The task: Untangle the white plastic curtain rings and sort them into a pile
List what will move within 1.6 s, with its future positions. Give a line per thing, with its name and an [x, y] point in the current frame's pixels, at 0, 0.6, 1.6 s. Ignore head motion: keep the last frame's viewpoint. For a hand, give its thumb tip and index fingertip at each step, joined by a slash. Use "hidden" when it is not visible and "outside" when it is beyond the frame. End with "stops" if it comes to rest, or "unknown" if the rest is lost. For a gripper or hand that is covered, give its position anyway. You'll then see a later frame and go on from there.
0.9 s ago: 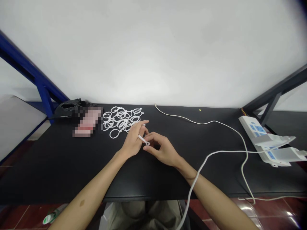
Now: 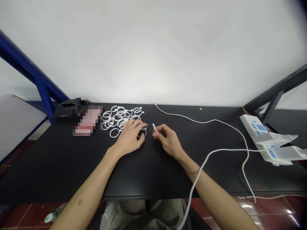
small stack of white curtain rings: [155, 130] [151, 135] [152, 138]
left hand: [142, 133]/[147, 126] [144, 131]/[150, 130] [146, 134]/[149, 135]
right hand: [153, 133]/[155, 133] [148, 139]/[149, 137] [146, 140]/[150, 139]

